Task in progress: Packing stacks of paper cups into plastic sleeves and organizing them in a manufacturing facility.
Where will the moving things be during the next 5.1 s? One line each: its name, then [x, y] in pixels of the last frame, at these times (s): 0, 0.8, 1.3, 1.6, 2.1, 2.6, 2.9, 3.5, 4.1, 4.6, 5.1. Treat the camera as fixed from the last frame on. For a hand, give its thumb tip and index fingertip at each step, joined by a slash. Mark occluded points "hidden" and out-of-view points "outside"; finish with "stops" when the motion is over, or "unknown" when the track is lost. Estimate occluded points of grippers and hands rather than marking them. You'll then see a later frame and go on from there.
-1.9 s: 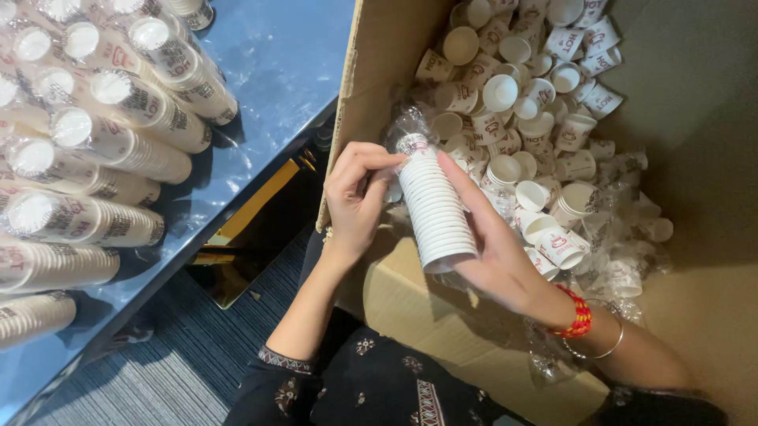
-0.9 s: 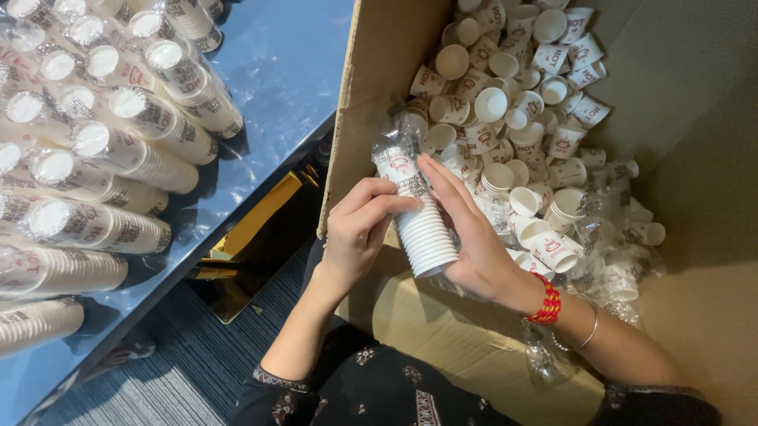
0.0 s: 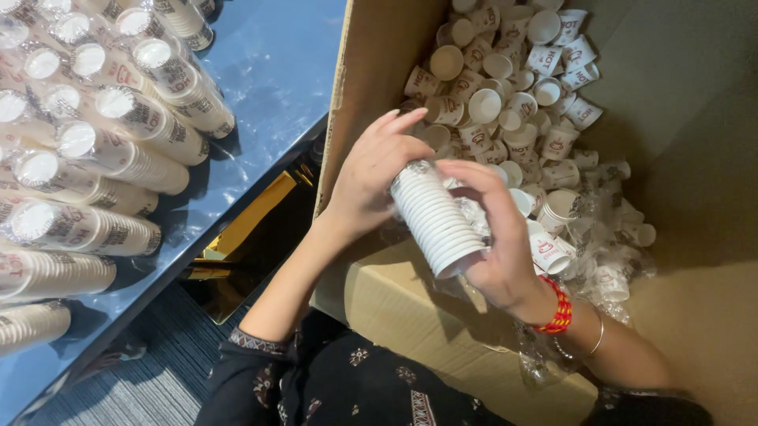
tall stack of white paper cups: [434, 215] [483, 160] [496, 179] [501, 186] [482, 166] [468, 193] [501, 199] [483, 226] [400, 266] [441, 227] [454, 213]
clear plastic sleeve: [415, 175] [445, 232] [456, 260] [454, 268] [430, 257] [456, 289] [481, 299] [476, 284] [408, 262] [447, 213] [487, 190]
left hand: [426, 181]/[425, 153] [468, 197]/[463, 150] [496, 239]/[505, 200] [504, 223]/[517, 224] [459, 168]/[495, 179] [431, 151]/[467, 140] [447, 179]/[455, 171] [459, 192]/[447, 188] [459, 194]/[447, 197] [441, 188]/[448, 110] [460, 251]/[460, 194]
right hand: [443, 240]/[450, 169] [524, 159]/[524, 158] [547, 177]/[535, 158] [568, 167]/[548, 146] [491, 219]/[504, 199] [482, 205]/[501, 188] [543, 189]/[550, 170] [531, 195]/[535, 181] [476, 263]/[480, 253] [475, 205]/[491, 194] [593, 163]/[616, 167]

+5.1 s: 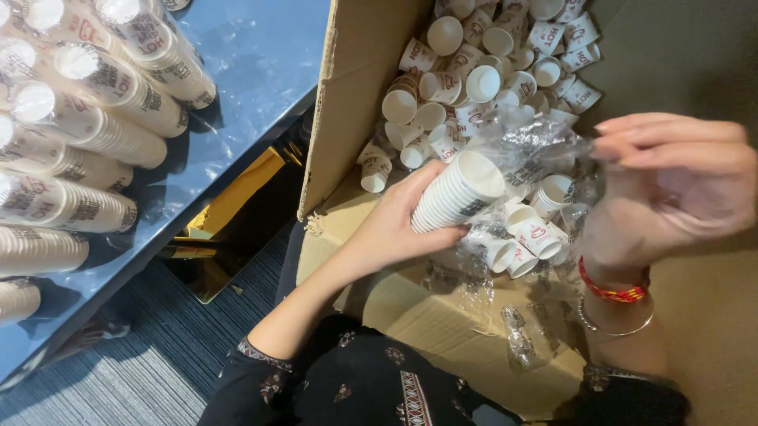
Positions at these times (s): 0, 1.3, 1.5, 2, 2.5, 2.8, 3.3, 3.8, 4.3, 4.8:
tall stack of white paper cups: [456, 195] [447, 203] [437, 207] [435, 211] [469, 223] [446, 211] [198, 124] [241, 48] [207, 0] [207, 0]
clear plastic sleeve: [491, 172] [455, 195] [437, 207] [435, 211] [467, 227] [455, 209] [196, 121] [239, 45] [207, 0] [207, 0]
left hand: [461, 236]/[462, 176] [451, 234]/[456, 163] [452, 234]/[453, 169] [444, 239]/[453, 169] [417, 266]/[429, 150] [432, 242]/[417, 181] [246, 140]/[186, 120] [275, 85]/[228, 58] [292, 98]/[240, 65] [292, 80]/[279, 50]
right hand: [607, 144]/[633, 149] [476, 220]/[513, 193] [468, 223]/[460, 191] [451, 227]/[456, 211] [521, 145]/[505, 137] [458, 217]/[446, 185] [434, 186]/[420, 181] [430, 196]/[422, 196] [406, 220]/[398, 222] [408, 221]/[401, 223]

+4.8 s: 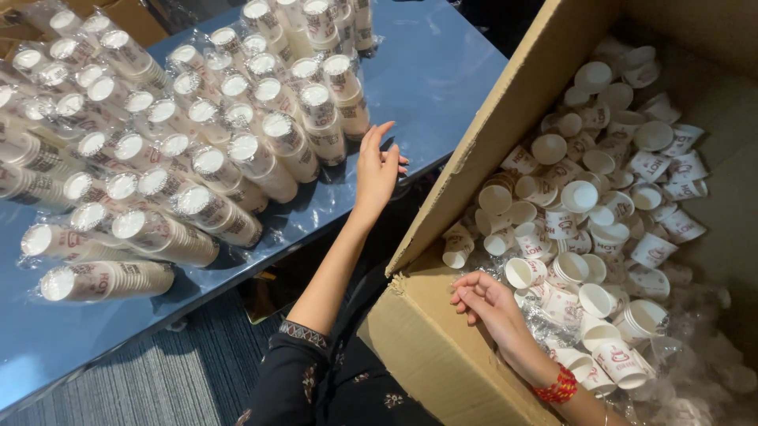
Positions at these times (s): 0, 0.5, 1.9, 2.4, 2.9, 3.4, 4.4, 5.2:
white paper cup with red print: hidden hidden hidden hidden [597, 181] [629, 184] [499, 244] [475, 227]
short stack of paper cups: hidden hidden hidden [581, 178] [586, 183] [591, 188] [615, 189] [591, 181]
left hand: [395, 147]/[391, 123] [398, 233]/[406, 229] [457, 243]/[459, 238] [455, 238]/[458, 233] [454, 236]/[458, 231] [453, 234]/[456, 230] [484, 245]/[496, 246] [452, 227]/[469, 225]
right hand: [463, 289]/[456, 289] [460, 283]/[453, 282] [595, 158]/[589, 167] [575, 188]/[589, 168] [622, 169]/[629, 170] [613, 192]/[638, 175] [514, 261]/[506, 229] [627, 179]/[644, 161]

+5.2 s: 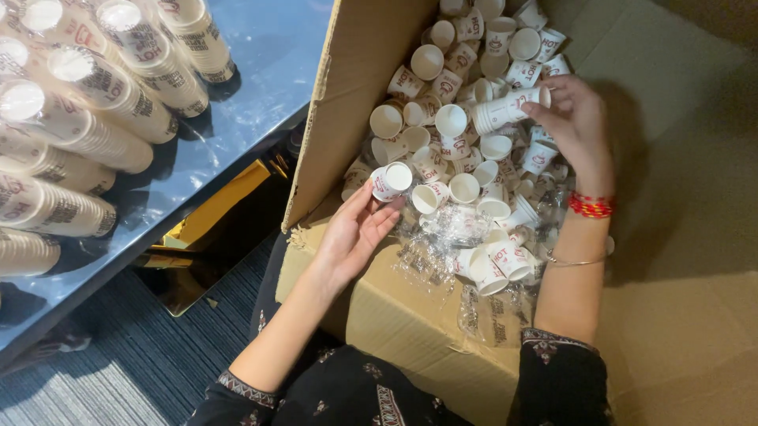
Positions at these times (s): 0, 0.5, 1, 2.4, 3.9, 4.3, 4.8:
white paper cup with red print: [391, 181] [404, 181] [417, 188] [406, 180] [411, 180] [411, 179] [397, 175]
white paper cup with red print: [527, 103] [481, 138] [429, 189] [417, 181] [419, 177] [419, 177] [407, 172]
short stack of paper cups: [495, 115] hidden hidden [503, 142] [519, 111] [496, 153] [493, 141]
left hand: [366, 186]/[384, 180] [377, 190]/[393, 181] [389, 195]/[403, 189] [386, 192]/[396, 183] [388, 188]/[398, 183] [387, 191]/[397, 186] [383, 190]/[391, 183]
right hand: [527, 109]/[540, 88] [491, 160]/[489, 120] [456, 172]/[455, 132] [529, 98]/[549, 98] [532, 105]/[544, 102] [523, 115]/[532, 104] [490, 168]/[490, 124]

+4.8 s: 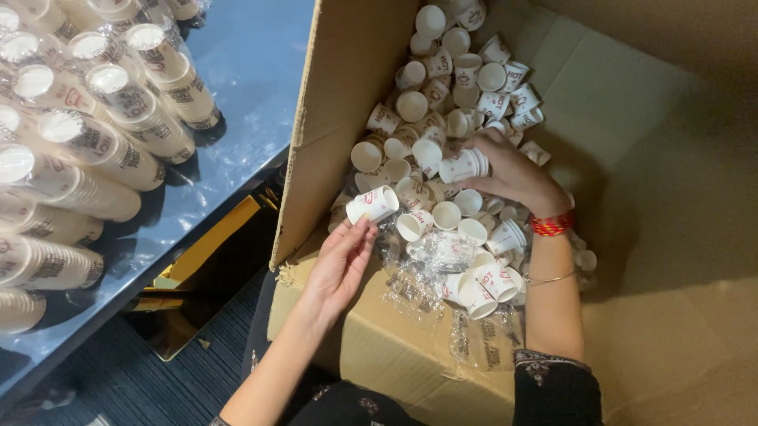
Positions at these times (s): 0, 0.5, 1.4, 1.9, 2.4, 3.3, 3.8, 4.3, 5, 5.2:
short stack of paper cups: [463, 166] [566, 90] [567, 92] [523, 119] [535, 124] [533, 117] [512, 137] [521, 123] [537, 88] [523, 101]
right hand: [461, 192]/[457, 151] [550, 119]/[540, 84] [536, 105]/[555, 80] [542, 119]/[533, 96] [563, 120]/[548, 104] [500, 124]/[530, 95] [483, 140]/[524, 118] [499, 122]/[531, 126] [564, 102]/[574, 80] [553, 105]/[542, 86]

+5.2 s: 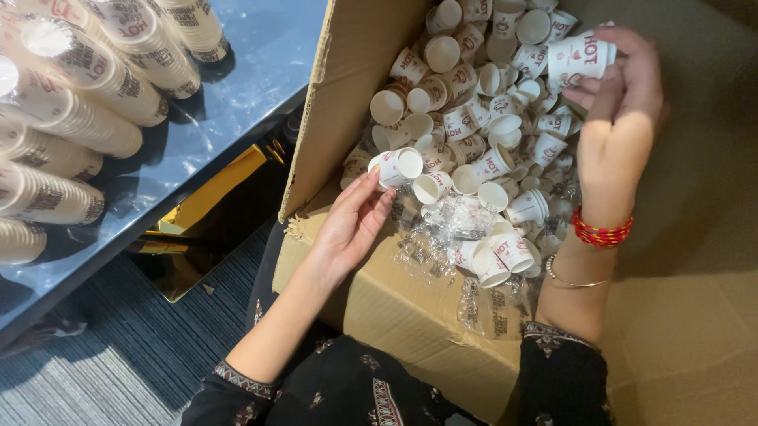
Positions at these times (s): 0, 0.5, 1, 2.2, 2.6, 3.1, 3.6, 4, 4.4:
white paper cup with red print: [396, 167] [395, 165] [395, 167] [411, 180] [401, 172] [419, 186] [408, 175] [403, 168] [405, 167]
white paper cup with red print: [404, 164] [404, 163] [404, 165] [420, 182] [410, 169] [429, 187] [415, 174] [411, 167] [414, 165]
short stack of paper cups: [580, 59] [537, 101] [551, 78] [431, 185] hidden hidden hidden hidden hidden
white paper cup printed HOT: hidden hidden hidden hidden [481, 152] [448, 151] [421, 174] [417, 165] [419, 164]
nested white paper cups: hidden hidden hidden hidden hidden hidden hidden [494, 165] [489, 147]
left hand: [372, 175]/[384, 169] [371, 173]/[384, 167] [370, 173]/[383, 168] [397, 187]/[406, 181] [380, 178]/[392, 172] [397, 189]/[399, 190] [387, 181]/[393, 181] [377, 177]/[385, 174] [379, 177]/[387, 172]
right hand: [620, 64]/[611, 39] [574, 97]/[554, 88] [567, 96]/[568, 83] [437, 188]/[423, 151] [478, 159]/[475, 129] [457, 162]/[465, 147] [438, 186]/[422, 151] [506, 158]/[507, 136] [504, 150]/[498, 129]

